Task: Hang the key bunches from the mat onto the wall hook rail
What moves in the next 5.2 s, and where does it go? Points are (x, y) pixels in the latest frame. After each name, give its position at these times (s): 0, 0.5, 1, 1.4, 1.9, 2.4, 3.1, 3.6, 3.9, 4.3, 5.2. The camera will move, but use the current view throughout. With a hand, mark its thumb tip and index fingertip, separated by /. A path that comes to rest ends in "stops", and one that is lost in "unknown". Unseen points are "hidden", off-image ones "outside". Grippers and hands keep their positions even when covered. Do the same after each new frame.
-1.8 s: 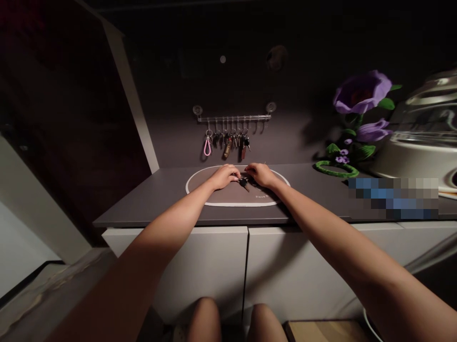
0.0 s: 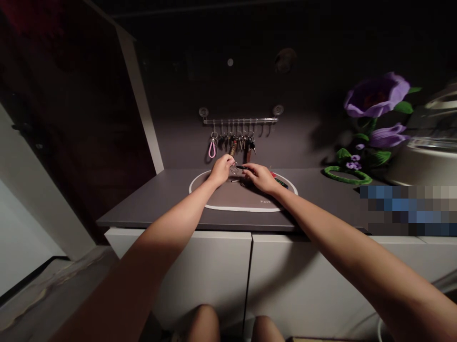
bunch of black and silver keys: (236, 173) (237, 174) (240, 175) (247, 166) (260, 149) (259, 140) (257, 145) stops
left hand: (232, 161)/(234, 165) (236, 161)/(236, 164) (241, 161)/(239, 164) (241, 164)/(240, 166) (240, 167)/(240, 172) (240, 168)/(241, 173) (241, 169)/(241, 174) (243, 171)/(244, 174) (245, 173)/(247, 175) (261, 173)/(263, 174) (265, 177)/(267, 178)
right hand: (244, 172)/(240, 167) (244, 174)/(239, 169) (244, 168)/(243, 171) (250, 159)/(250, 162) (262, 137)/(263, 141) (262, 130)/(262, 132) (260, 136)/(260, 137) (261, 144)/(262, 144) (270, 158)/(270, 157) (276, 176)/(275, 176) (278, 176)/(276, 177)

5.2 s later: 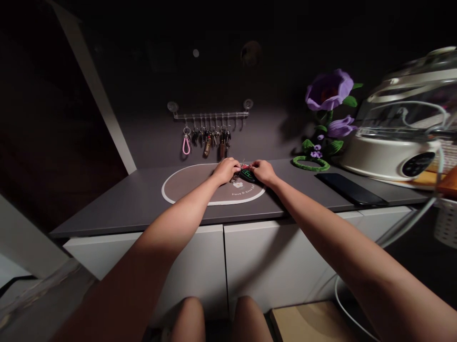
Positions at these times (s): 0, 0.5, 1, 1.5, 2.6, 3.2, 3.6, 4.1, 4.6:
key bunch with black and green car fob: (246, 175) (243, 172) (239, 168) (235, 162) (233, 167) (236, 165) (243, 160) (243, 142) (239, 135)
left hand: (239, 169)/(241, 170) (238, 165)/(238, 167) (239, 157)/(238, 160) (235, 148)/(234, 152) (235, 150)/(232, 153) (234, 150)/(230, 153) (235, 148)/(232, 153) (228, 146)/(227, 149) (227, 147)/(227, 149)
right hand: (251, 167)/(249, 169) (249, 167)/(247, 168) (246, 165)/(244, 167) (244, 159)/(243, 159) (235, 163)/(235, 162) (240, 157)/(239, 159) (246, 145)/(246, 149) (247, 122)/(245, 127) (243, 118)/(241, 123)

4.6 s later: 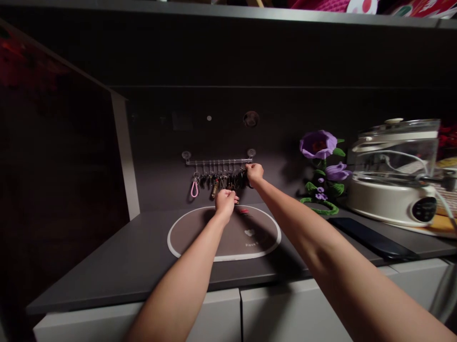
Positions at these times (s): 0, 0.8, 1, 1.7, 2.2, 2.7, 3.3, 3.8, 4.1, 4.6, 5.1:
key with small red tag: (243, 211) (243, 211) (243, 211) (242, 212) (241, 212) (243, 211) (248, 201) (255, 175) (254, 172) (252, 179) (254, 181)
left hand: (234, 192)/(234, 194) (232, 196)/(233, 198) (232, 199)/(234, 200) (230, 208)/(232, 207) (229, 211)/(231, 210) (229, 210)/(231, 209) (234, 208)/(237, 209) (237, 209)/(238, 211) (237, 209)/(239, 211) (237, 207)/(238, 209) (238, 207)/(219, 180)
right hand: (246, 164)/(245, 168) (246, 172)/(244, 172) (247, 176)/(245, 173) (244, 209)/(243, 208) (239, 213)/(237, 213) (240, 209)/(239, 210) (247, 191)/(250, 194) (253, 167)/(255, 169) (251, 165)/(253, 167) (253, 174)/(252, 175) (247, 195)/(256, 178)

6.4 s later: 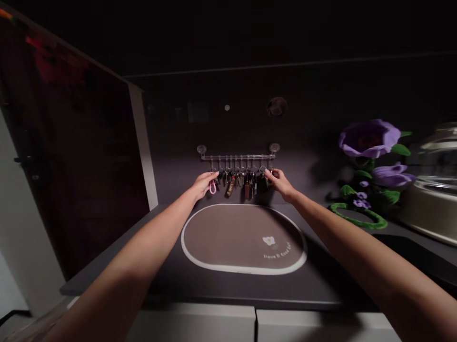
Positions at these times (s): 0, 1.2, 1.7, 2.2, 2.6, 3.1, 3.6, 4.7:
key bunch with pink loop strap: (213, 186) hidden (226, 158) (218, 213) (203, 217) (192, 224) stops
key bunch with black and green car fob: (262, 183) (253, 168) (248, 160) (258, 214) (274, 227) stops
key with small red tag: (269, 181) hidden hidden (250, 219) hidden hidden hidden hidden
key bunch with tan strap: (231, 186) hidden (235, 170) (218, 228) (200, 232) stops
key bunch with brown leather fob: (247, 190) (244, 174) (241, 166) (238, 222) (243, 229) (243, 229) hidden hidden
small bunch of black-headed keys: (221, 179) hidden hidden (219, 208) (205, 225) (205, 225) hidden hidden
bunch of silver keys: (241, 180) hidden hidden (230, 219) (225, 226) (225, 226) (225, 226) hidden
right hand: (265, 171)/(269, 170) (263, 157)/(261, 156) (264, 152)/(262, 151) (253, 200)/(250, 204) (267, 208)/(266, 209) (246, 213)/(245, 214) (255, 205)/(258, 239) (216, 202)/(213, 202)

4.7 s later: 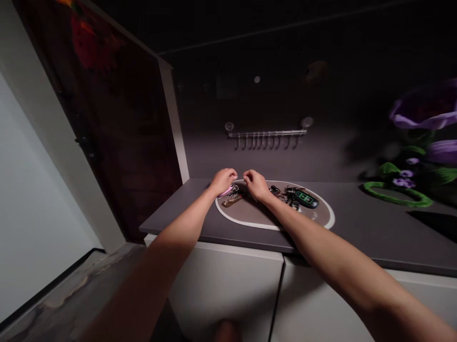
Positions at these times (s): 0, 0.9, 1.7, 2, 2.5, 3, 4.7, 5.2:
key bunch with pink loop strap: (228, 191) (234, 190) (233, 188) (235, 187) (235, 182) (237, 178) hidden (238, 158)
left hand: (236, 177)/(238, 179) (234, 189)/(235, 189) (228, 181)/(231, 185) (230, 180)/(233, 181) (231, 175)/(236, 177) (229, 169)/(232, 170) stops
right hand: (245, 176)/(242, 177) (242, 187)/(240, 187) (241, 186)/(239, 186) (239, 184)/(234, 176) (237, 183)/(232, 177) (241, 176)/(238, 173) unknown

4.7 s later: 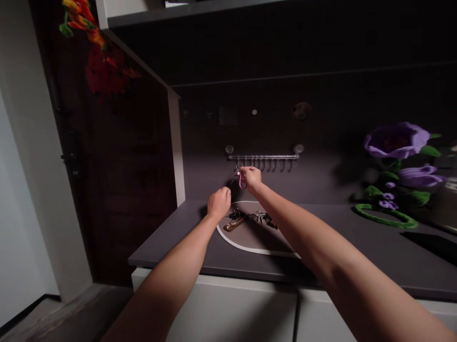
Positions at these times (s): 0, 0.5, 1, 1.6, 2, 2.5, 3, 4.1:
small bunch of black-headed keys: (235, 215) (235, 215) (235, 215) (235, 215) (235, 215) (235, 217) (239, 212) (243, 206)
left hand: (228, 192)/(230, 194) (229, 192)/(229, 194) (228, 193)/(229, 195) (236, 204)/(238, 207) (236, 212)/(238, 213) (236, 211)/(236, 213) (241, 207)/(238, 207) (242, 199)/(239, 199)

